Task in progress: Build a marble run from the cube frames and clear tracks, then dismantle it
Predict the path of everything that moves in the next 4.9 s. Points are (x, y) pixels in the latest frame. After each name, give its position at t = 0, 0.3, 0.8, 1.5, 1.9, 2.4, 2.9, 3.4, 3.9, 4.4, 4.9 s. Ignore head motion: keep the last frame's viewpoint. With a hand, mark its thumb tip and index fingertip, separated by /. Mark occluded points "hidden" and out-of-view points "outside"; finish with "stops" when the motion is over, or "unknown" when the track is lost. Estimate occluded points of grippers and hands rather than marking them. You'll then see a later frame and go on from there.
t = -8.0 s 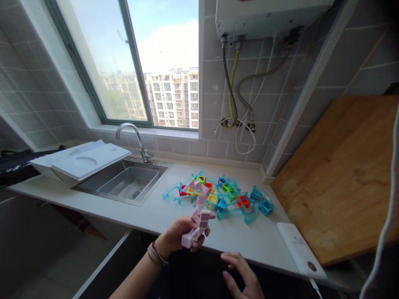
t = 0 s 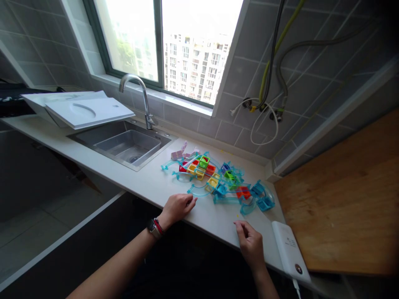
clear blue straight track: hidden hidden hidden hidden hidden hidden (192, 150) (191, 143) (188, 138) (185, 208) (192, 241)
left hand: (196, 200)/(189, 207) (195, 200)/(189, 208) (196, 199)/(190, 207) (196, 202)/(190, 208) (196, 169)/(189, 172) (194, 161)/(191, 153) (188, 155)/(188, 153) (188, 145)/(190, 144) (189, 140)/(188, 139) (186, 205)/(187, 207) (197, 233)/(193, 236)
right hand: (238, 226)/(234, 225) (238, 225)/(235, 224) (239, 225)/(236, 224) (240, 222)/(236, 222) (240, 224)/(235, 223) (240, 225)/(234, 224) (239, 224)/(234, 225) (238, 225)/(234, 224) (238, 225)/(234, 225) (237, 225)/(233, 225) (225, 204)/(227, 196)

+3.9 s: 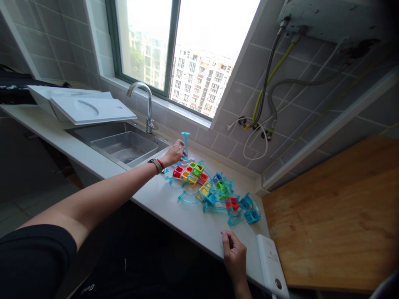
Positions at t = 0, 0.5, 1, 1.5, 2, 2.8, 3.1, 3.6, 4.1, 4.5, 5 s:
clear blue straight track: (186, 146) (175, 213) (179, 246) (182, 238) (187, 233) (190, 231) (175, 231) (181, 232) (185, 236) stops
clear blue straight track: (216, 210) (216, 210) (216, 210) (218, 220) (214, 237) (217, 237) (213, 241) (201, 244) (195, 241) (193, 238) (193, 236)
left hand: (187, 148)/(186, 147) (176, 210)/(178, 212) (184, 238)/(180, 242) (183, 228)/(183, 233) (190, 231)/(192, 222) (192, 228)/(196, 222) (182, 216)/(185, 223) (186, 222)/(192, 219) (189, 224)/(196, 221) (191, 218)/(195, 220) (189, 216)/(194, 220)
right hand: (225, 235)/(220, 235) (223, 235)/(220, 235) (214, 213)/(217, 206) (218, 215)/(217, 217) (213, 237)/(224, 222) (220, 234)/(218, 233) (218, 237)/(214, 236) (202, 246)/(206, 241) (196, 246)/(199, 242) (195, 240)/(198, 237) (195, 240)/(196, 238)

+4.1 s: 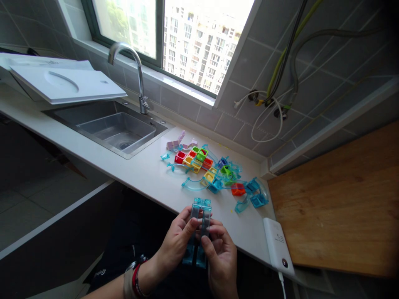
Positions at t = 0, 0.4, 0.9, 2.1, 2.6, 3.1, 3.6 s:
clear blue straight track: (193, 231) (194, 227) (194, 226) (179, 194) (165, 176) stops
clear blue straight track: (204, 233) (202, 228) (201, 226) (180, 199) (165, 181) stops
orange cube frame: (238, 189) (238, 189) (238, 189) (238, 189) (238, 189) (240, 187) (246, 192)
left hand: (198, 218)/(204, 212) (199, 210)/(203, 210) (196, 207)/(201, 210) (177, 199)/(181, 188) (169, 182)/(167, 164) (229, 219)/(239, 212) (243, 204)/(252, 196)
right hand: (206, 239)/(209, 235) (204, 232)/(206, 227) (204, 232)/(205, 228) (205, 215)/(213, 199) (218, 206)/(220, 198) (236, 194)/(244, 186) (240, 193)/(241, 191)

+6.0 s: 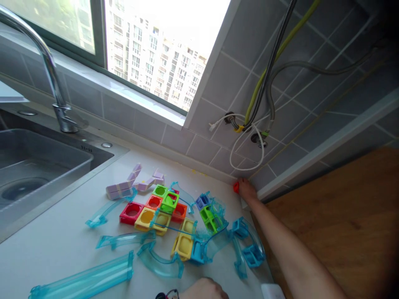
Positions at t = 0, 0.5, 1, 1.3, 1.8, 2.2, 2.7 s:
orange cube frame: (180, 213) (180, 213) (180, 213) (180, 213) (179, 212) (183, 205) (204, 193)
right hand: (238, 187)/(239, 184) (241, 190)/(239, 189) (199, 190)/(202, 191) (185, 209)/(184, 207) (178, 221)/(179, 210) (183, 212)/(179, 201) (202, 201)/(210, 184)

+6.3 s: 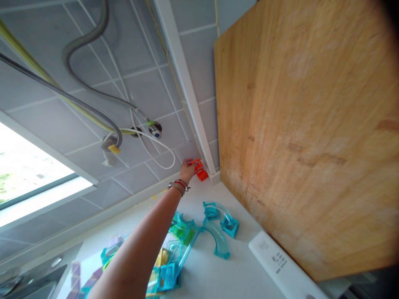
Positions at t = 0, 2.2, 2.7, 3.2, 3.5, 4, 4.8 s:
orange cube frame: (202, 174) (190, 186) (171, 191) (163, 193) stops
orange cube frame: (196, 165) (184, 181) (167, 185) (159, 188) stops
left hand: (198, 162)/(194, 160) (185, 190)/(185, 180) (167, 193)/(166, 183) (162, 196)/(153, 181) (145, 210)/(144, 206) outside/(97, 294) unknown

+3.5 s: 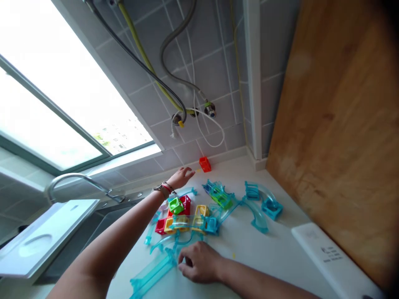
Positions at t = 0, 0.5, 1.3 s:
left hand: (194, 174)/(192, 172) (163, 218)/(166, 214) unknown
right hand: (181, 271)/(179, 267) (182, 268)/(180, 270) (186, 256)/(178, 247)

